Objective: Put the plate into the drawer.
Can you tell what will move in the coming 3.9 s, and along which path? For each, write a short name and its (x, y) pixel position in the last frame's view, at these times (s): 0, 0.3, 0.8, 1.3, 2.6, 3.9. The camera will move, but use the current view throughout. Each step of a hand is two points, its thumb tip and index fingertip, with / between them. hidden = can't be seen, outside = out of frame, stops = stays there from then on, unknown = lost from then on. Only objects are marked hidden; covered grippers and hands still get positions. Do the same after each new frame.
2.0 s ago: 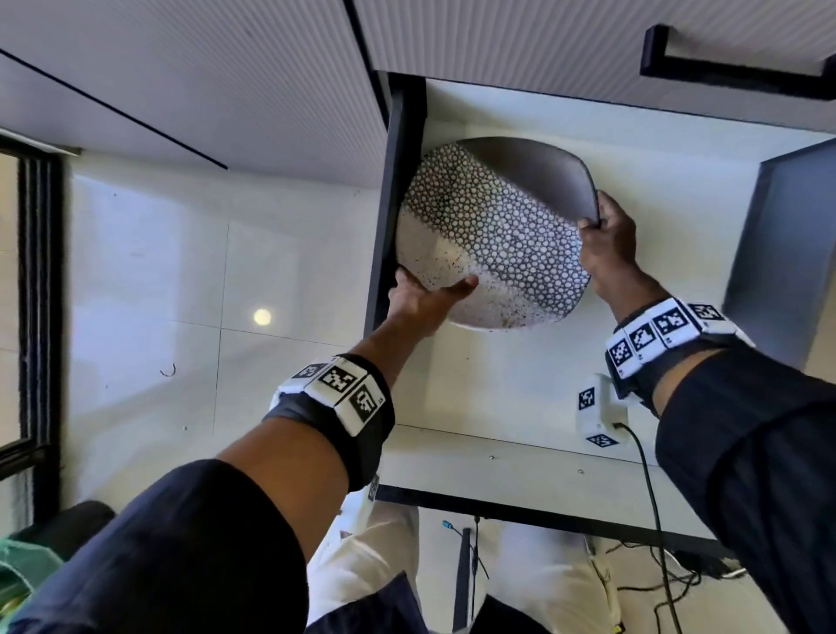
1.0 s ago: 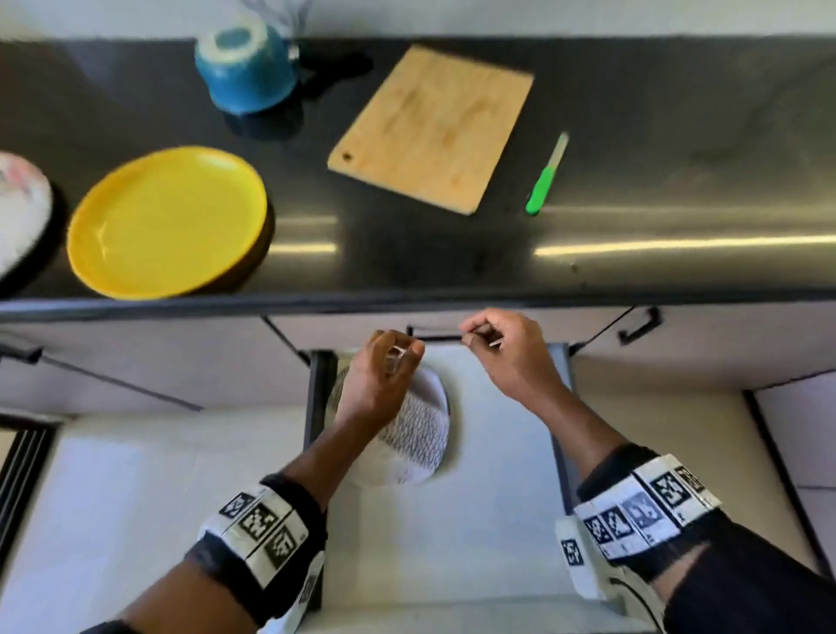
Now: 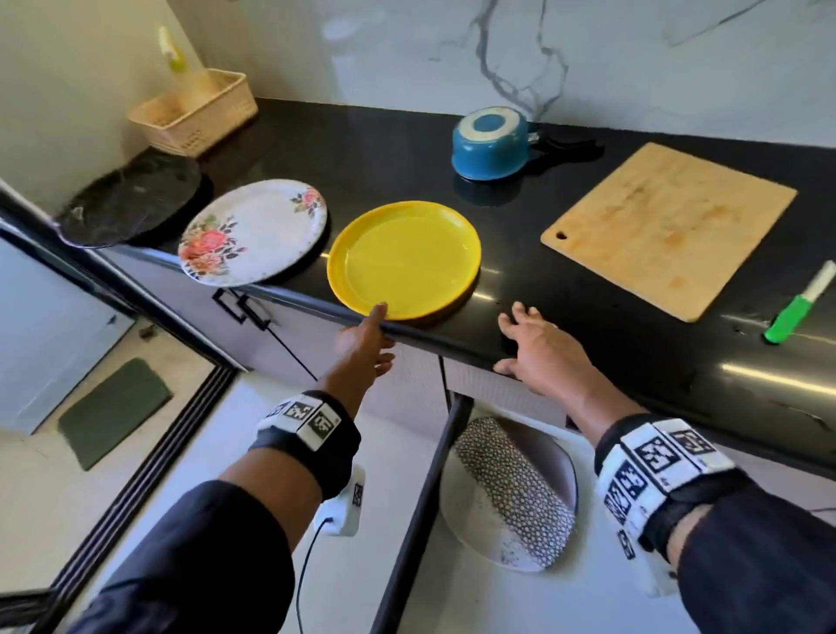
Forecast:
yellow plate: (404, 260) (401, 308) (513, 528) (518, 492) (490, 467) (490, 467)
white floral plate: (253, 233) (253, 233) (253, 233) hidden (235, 230) (517, 535)
left hand: (383, 306)/(388, 329) (373, 365)/(371, 362) (458, 559)/(454, 554) (499, 532)/(489, 535) (216, 266)/(233, 288) (461, 534)/(458, 518)
right hand: (496, 361)/(503, 311) (511, 386)/(517, 325) (672, 484)/(668, 414) (673, 487)/(663, 414) (300, 348)/(342, 284) (580, 591)/(585, 583)

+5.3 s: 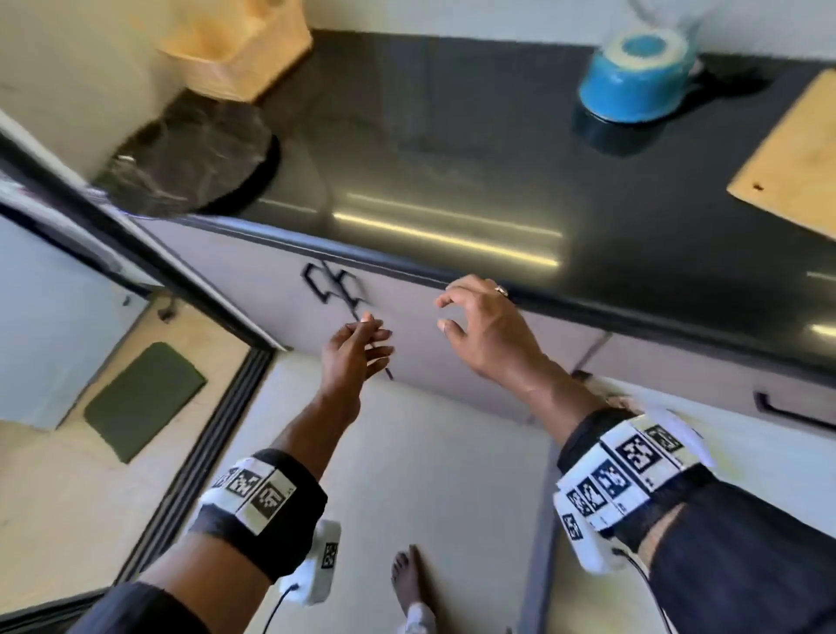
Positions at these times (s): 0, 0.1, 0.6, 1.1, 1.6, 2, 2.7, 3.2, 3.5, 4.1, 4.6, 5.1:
black marbled plate: (187, 159) (187, 159) (187, 159) (161, 181) (403, 491) (663, 584) (652, 489) (656, 482) (650, 475) stops
left hand: (372, 319)/(382, 327) (302, 287)/(317, 298) (184, 201)/(214, 221) (148, 237)/(142, 237) (294, 472)/(309, 473) (601, 521)/(584, 508) (618, 513)/(597, 495) (649, 500)/(642, 479) (806, 426)/(830, 422) (781, 276)/(752, 227) (725, 146)/(720, 95) (737, 112)/(731, 60)
right hand: (444, 326)/(440, 309) (389, 299)/(382, 271) (331, 301)/(346, 221) (310, 273)/(344, 221) (513, 428)/(514, 401) (779, 610)/(780, 598) (737, 525)/(746, 524) (733, 516)/(746, 504) outside (832, 291)/outside (820, 262)/outside (819, 248)/outside

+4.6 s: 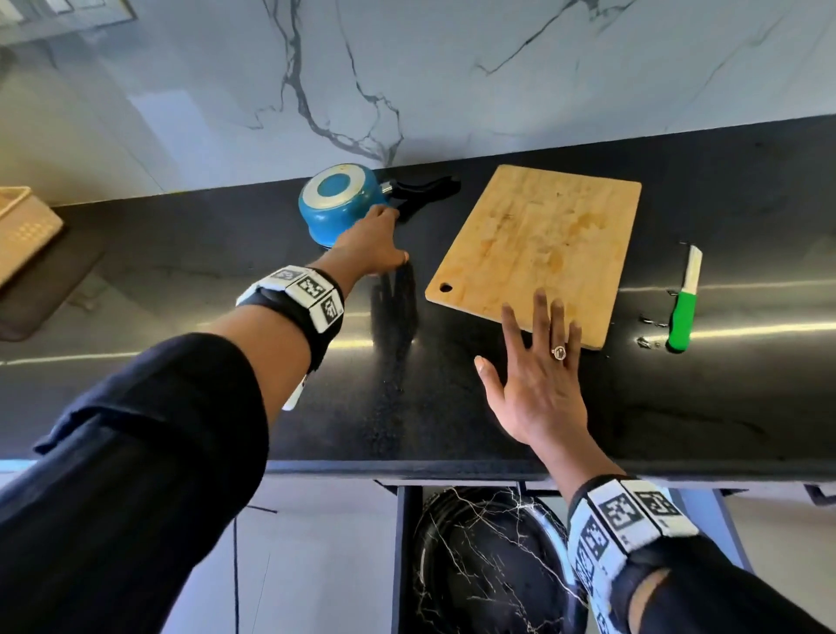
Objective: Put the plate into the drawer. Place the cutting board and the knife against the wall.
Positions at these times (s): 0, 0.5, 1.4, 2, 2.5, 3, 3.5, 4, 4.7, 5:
blue saucepan: (340, 204) (336, 202) (328, 255) outside outside outside outside (590, 481) stops
kitchen drawer: (549, 575) (549, 575) (549, 575) (549, 575) (549, 575) (549, 575) (549, 575) outside (571, 586) (552, 520)
left hand: (405, 256)/(392, 212) (428, 214)/(411, 173) (303, 389)/(322, 368) outside outside outside outside outside outside (439, 566)/(442, 558)
right hand: (483, 357)/(510, 307) (478, 344)/(515, 303) (466, 360)/(503, 315) outside outside outside outside outside outside (574, 609)/(593, 578)

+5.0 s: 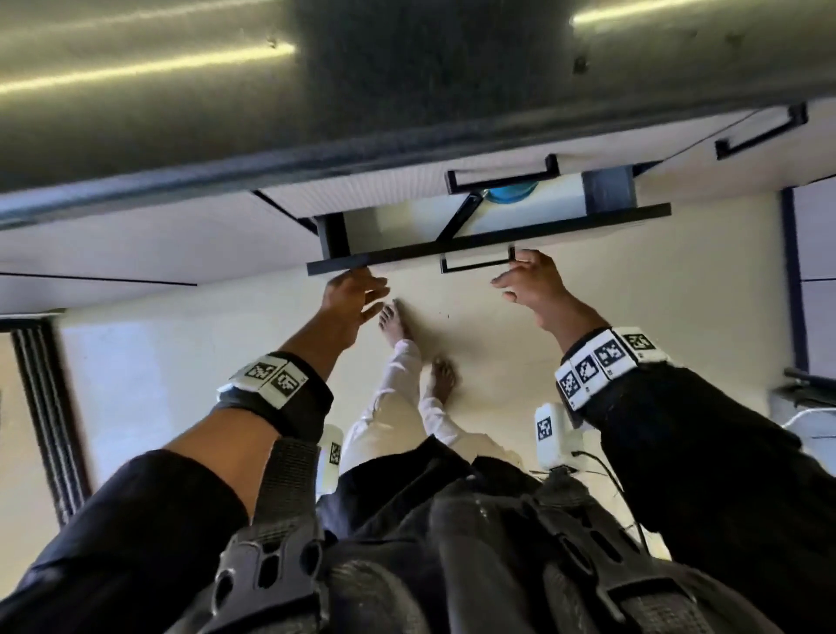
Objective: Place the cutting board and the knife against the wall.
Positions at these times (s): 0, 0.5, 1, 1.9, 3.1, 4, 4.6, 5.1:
left hand: (372, 282)/(375, 274) (372, 250)/(372, 216) (447, 230)/(459, 216) outside outside outside outside outside
right hand: (496, 290)/(513, 267) (504, 242)/(507, 215) (532, 227)/(525, 200) outside outside unknown

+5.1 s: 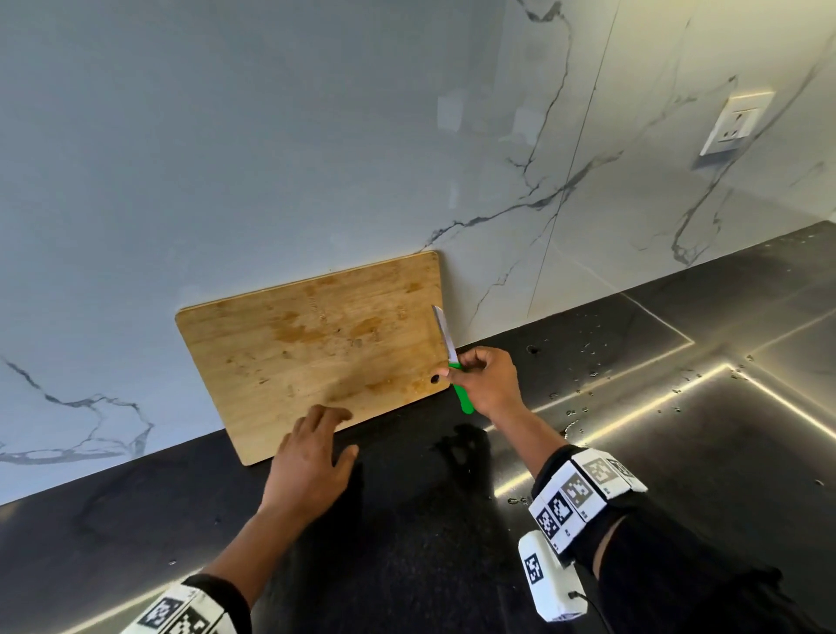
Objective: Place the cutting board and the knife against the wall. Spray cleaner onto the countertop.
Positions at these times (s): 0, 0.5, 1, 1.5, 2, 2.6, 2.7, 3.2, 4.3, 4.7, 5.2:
green-handled knife: (453, 362) (465, 405) (442, 408) (419, 404) (420, 404) (425, 410) stops
left hand: (361, 448)/(354, 417) (389, 462)/(369, 413) (388, 462)/(366, 413) (387, 463)/(366, 412) (388, 463)/(366, 412) (386, 464)/(369, 416) (385, 464)/(369, 417) (331, 541)/(322, 495) unknown
right hand: (440, 371)/(457, 372) (458, 405)/(484, 399) (428, 416)/(436, 399) (409, 422)/(416, 397) (410, 424)/(418, 398) (410, 428)/(421, 399) (409, 431)/(421, 399) (381, 489)/(392, 460) unknown

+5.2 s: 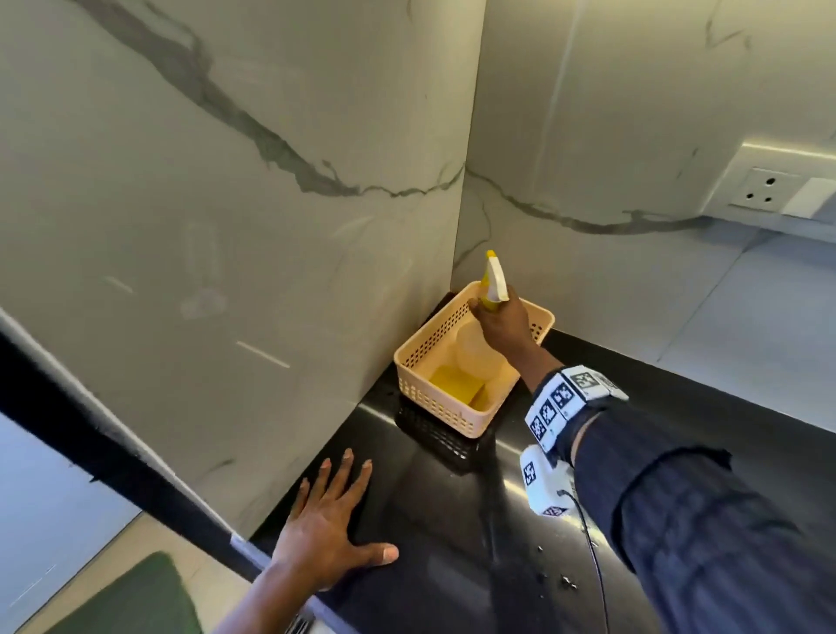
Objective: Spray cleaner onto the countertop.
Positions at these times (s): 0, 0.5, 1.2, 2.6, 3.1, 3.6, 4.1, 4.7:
white and yellow spray bottle: (483, 333) (497, 346) outside outside outside outside outside hidden
left hand: (397, 549)/(364, 454) (385, 566)/(361, 483) (351, 588)/(351, 491) outside/(595, 572) (749, 565)/(679, 460) (817, 624)/(733, 478) (816, 625)/(738, 479) outside
right hand: (470, 300)/(492, 285) (498, 262)/(507, 278) (377, 597)/(397, 562) outside outside outside outside unknown

